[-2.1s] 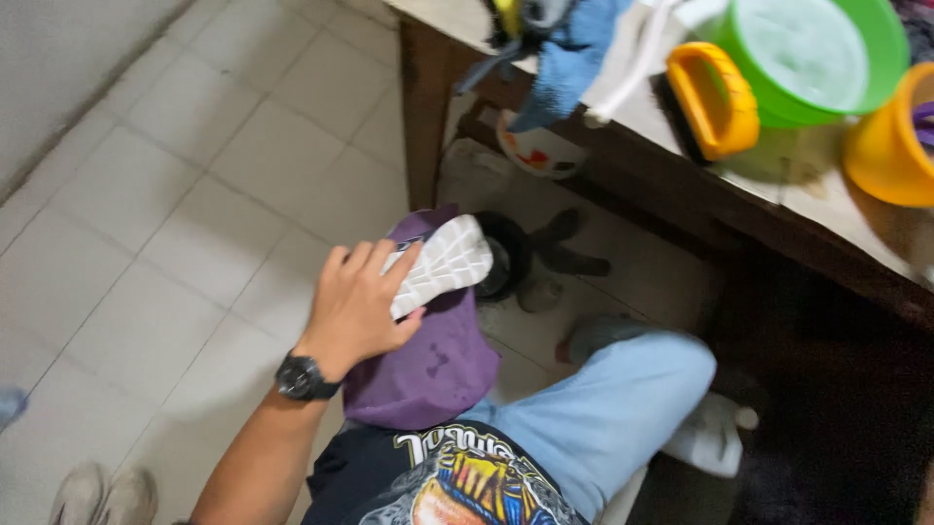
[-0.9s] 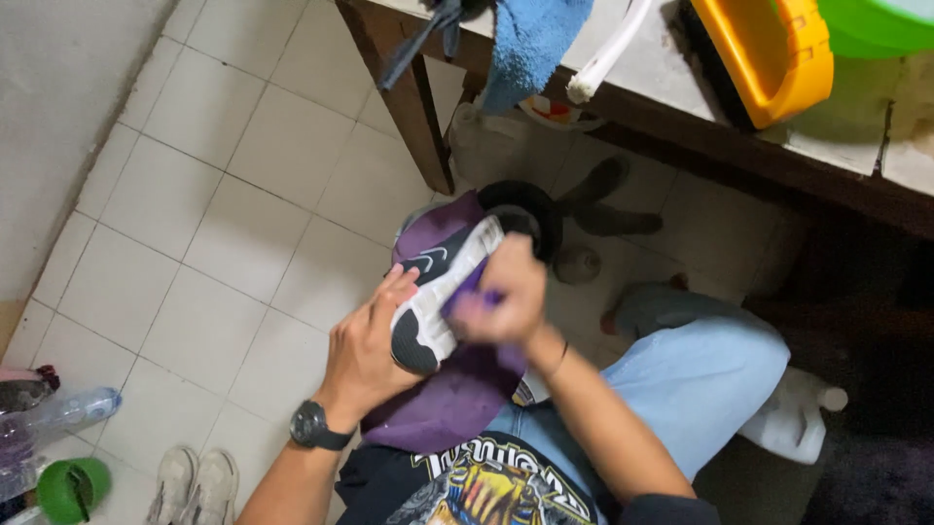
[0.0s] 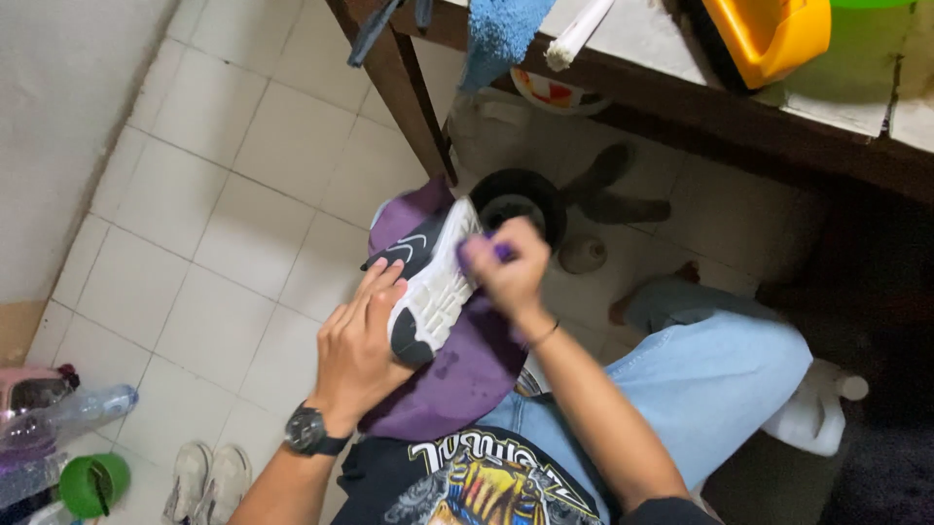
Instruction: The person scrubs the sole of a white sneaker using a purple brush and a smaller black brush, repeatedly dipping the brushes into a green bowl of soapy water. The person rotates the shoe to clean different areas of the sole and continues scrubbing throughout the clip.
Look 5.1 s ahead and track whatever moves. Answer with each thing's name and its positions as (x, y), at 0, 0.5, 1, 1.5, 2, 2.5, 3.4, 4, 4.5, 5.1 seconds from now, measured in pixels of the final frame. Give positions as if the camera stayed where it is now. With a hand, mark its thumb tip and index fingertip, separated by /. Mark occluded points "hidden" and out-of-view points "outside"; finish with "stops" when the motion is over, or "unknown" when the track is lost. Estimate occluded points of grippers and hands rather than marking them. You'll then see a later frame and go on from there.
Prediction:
black sneaker with white sole: (433, 281) (408, 291) (405, 292) (407, 285) (410, 271) (414, 265) (426, 280) (430, 280) (408, 285) (406, 287)
purple scrub brush: (483, 255) (446, 276) (452, 255) (479, 248) (496, 247) (491, 256) (484, 255) (488, 245) (450, 271) (482, 233)
left hand: (423, 340)/(404, 291) (412, 355)/(379, 292) (406, 347)/(381, 291) (403, 353)/(369, 278) (410, 332)/(367, 261) (415, 330)/(375, 263) (431, 321)/(409, 263) (436, 324)/(414, 267) (412, 350)/(395, 275) (399, 358)/(379, 276)
right hand: (469, 254)/(489, 264) (440, 259)/(473, 268) (441, 242)/(470, 247) (454, 250)/(485, 251) (472, 237)/(492, 254) (472, 255)/(491, 272) (464, 252)/(485, 269) (467, 240)/(485, 264) (438, 273)/(468, 282) (464, 219)/(484, 231)

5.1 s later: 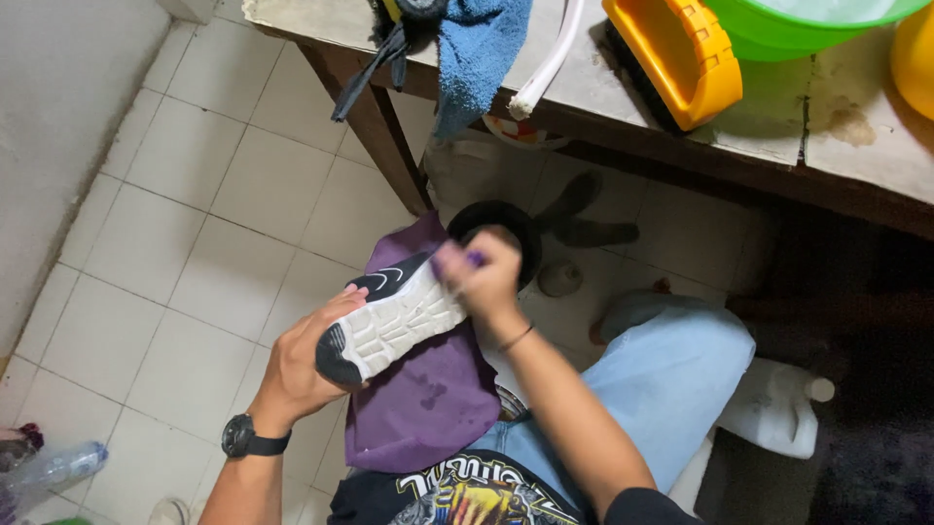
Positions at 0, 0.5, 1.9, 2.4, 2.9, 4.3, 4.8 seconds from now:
black sneaker with white sole: (391, 316) (389, 302) (427, 302) (433, 309) (433, 289) (442, 306) (440, 303)
purple scrub brush: (463, 262) (442, 314) (542, 270) (892, 84) (864, 96) stops
small black brush: hidden hidden hidden outside outside (515, 282) (498, 290)
left hand: (387, 387)/(365, 307) (383, 368)/(355, 288) (418, 368)/(388, 296) (410, 363)/(393, 291) (401, 277)/(405, 280) (444, 366)/(411, 296) (444, 360)/(413, 297)
right hand: (445, 249)/(465, 260) (433, 301)/(467, 309) (530, 264)/(544, 277) outside outside (495, 271)/(522, 284) (495, 279)/(500, 297)

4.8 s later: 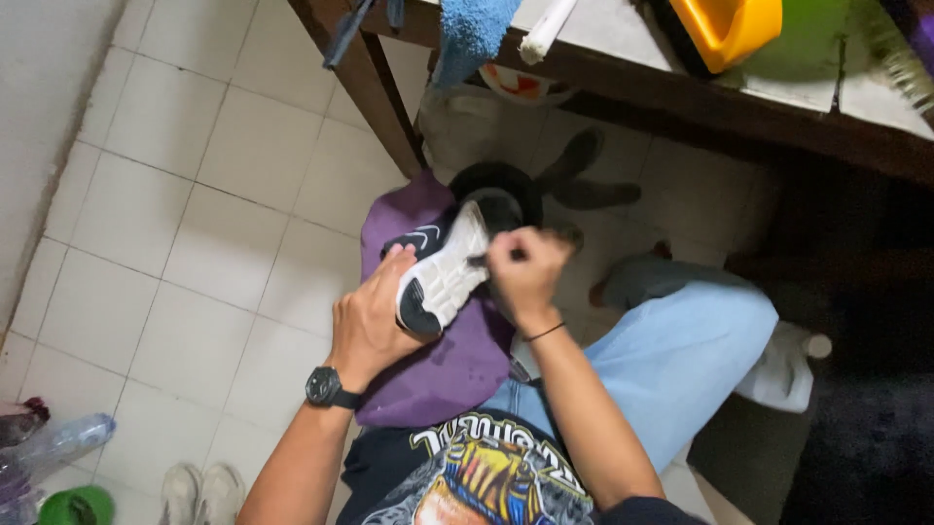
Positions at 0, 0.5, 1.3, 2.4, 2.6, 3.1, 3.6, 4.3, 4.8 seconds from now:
black sneaker with white sole: (442, 271) (446, 269) (443, 266) (447, 272) (445, 272) (451, 279) (447, 279) (452, 288) (469, 270)
small black brush: (502, 257) (480, 305) (500, 292) (491, 289) (504, 263) (509, 239) (486, 268) (492, 272) (834, 178)
left hand: (447, 329)/(414, 265) (444, 325)/(411, 255) (446, 321)/(410, 254) (441, 328)/(425, 260) (433, 330)/(428, 258) (434, 334)/(435, 263) (437, 335)/(441, 263) (441, 337)/(447, 270) (440, 319)/(442, 245)
right hand: (498, 246)/(504, 264) (485, 272)/(490, 294) (497, 261)/(504, 283) (481, 258)/(495, 279) (495, 246)/(507, 268) (499, 227)/(513, 254) (468, 259)/(494, 265) (483, 237)/(503, 251) (846, 219)/(855, 202)

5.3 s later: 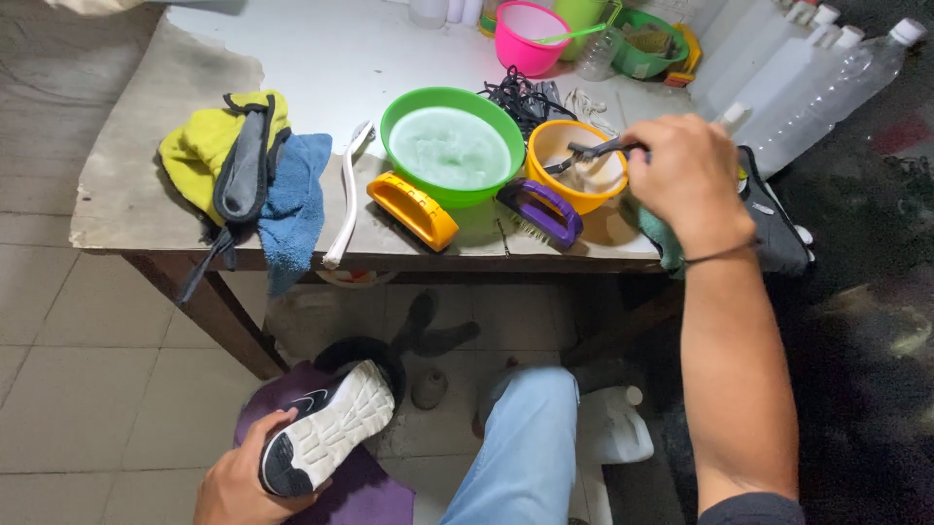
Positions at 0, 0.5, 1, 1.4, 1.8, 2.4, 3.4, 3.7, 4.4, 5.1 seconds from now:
black sneaker with white sole: (328, 427) (334, 428) (332, 435) (333, 435) (334, 436) (334, 434) (335, 442) (309, 457) (297, 462) (290, 462)
small black brush: (598, 150) (661, 159) (358, 457) (376, 417) (375, 421) (366, 437) (384, 402) (388, 402) (337, 461) (367, 405)
left hand: (323, 489)/(289, 410) (328, 488)/(300, 413) (345, 489)/(317, 422) (347, 486)/(319, 423) (355, 483)/(319, 424) (356, 482)/(319, 426) (345, 488)/(313, 436) (313, 516)/(283, 450) (297, 523)/(263, 452) outside/(256, 456)
right hand: (632, 153)/(618, 150) (651, 177)/(647, 161) (359, 422)/(383, 433) (368, 407)/(386, 425) (367, 396)/(388, 416) (370, 400)/(383, 420) (377, 391)/(390, 407) (376, 389)/(388, 407) (353, 408)/(359, 428) (361, 399)/(370, 414)

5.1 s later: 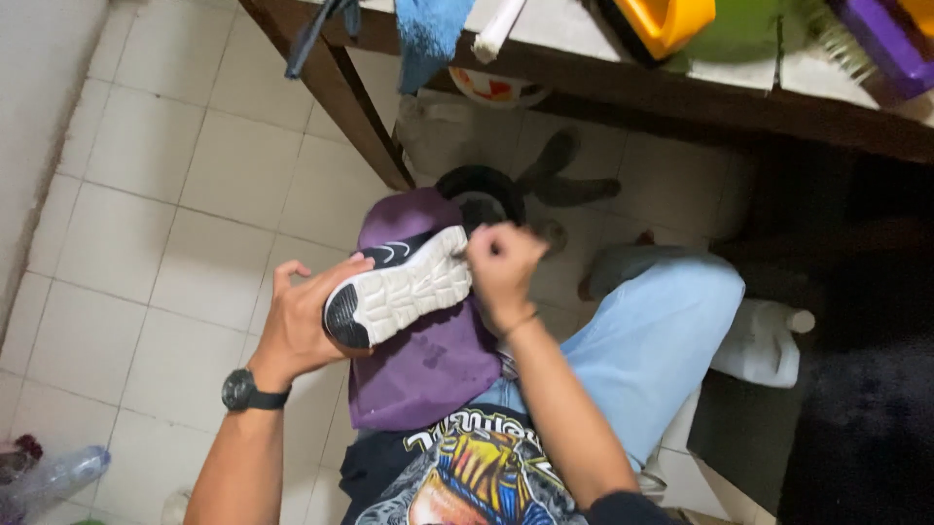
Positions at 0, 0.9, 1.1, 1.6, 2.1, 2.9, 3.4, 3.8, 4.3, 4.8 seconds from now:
black sneaker with white sole: (398, 287) (404, 291) (404, 289) (398, 288) (378, 275) (387, 276) (391, 280) (393, 280) (401, 280) (415, 278)
small black brush: (482, 251) (505, 232) (479, 245) (480, 247) (468, 253) (480, 268) (505, 267) (479, 291) (465, 303) (492, 287)
left hand: (387, 356)/(368, 272) (391, 352)/(372, 279) (394, 355)/(374, 279) (381, 361)/(366, 273) (352, 336)/(344, 257) (363, 341)/(352, 257) (371, 343)/(350, 265) (376, 342)/(351, 269) (385, 342)/(354, 274) (417, 339)/(371, 282)
right hand: (477, 243)/(483, 262) (486, 223)/(489, 240) (472, 232)/(482, 252) (479, 231)/(487, 249) (481, 218)/(487, 238) (485, 246)/(493, 264) (493, 246)/(499, 265) (476, 264)/(483, 285) (475, 269)/(480, 293) (488, 263)/(494, 284)

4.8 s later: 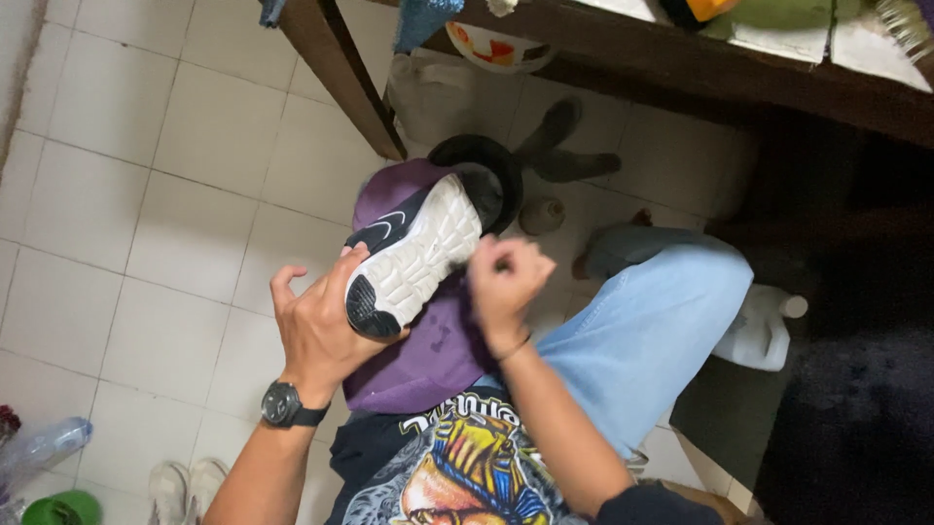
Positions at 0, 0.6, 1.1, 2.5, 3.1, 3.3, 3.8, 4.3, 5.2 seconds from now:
black sneaker with white sole: (413, 257) (415, 254) (417, 257) (381, 240) (414, 234) (427, 232) (445, 238) (449, 241) (472, 245)
small black brush: (493, 265) (486, 274) (461, 282) (477, 258) (498, 257) (559, 168) (508, 231) (491, 262) (546, 192)
left hand: (414, 321)/(365, 260) (425, 320)/(368, 264) (425, 321)/(372, 263) (329, 292)/(350, 207) (363, 285)/(391, 202) (373, 282)/(414, 189) (390, 283)/(419, 208) (409, 284)/(432, 203) (423, 283)/(449, 208)
right hand: (490, 240)/(495, 263) (489, 250)/(492, 274) (471, 249)/(477, 274) (472, 208)/(493, 227) (497, 203)/(519, 224) (529, 164)/(542, 189) (495, 211)/(530, 224) (493, 222)/(520, 231) (519, 193)/(526, 200)

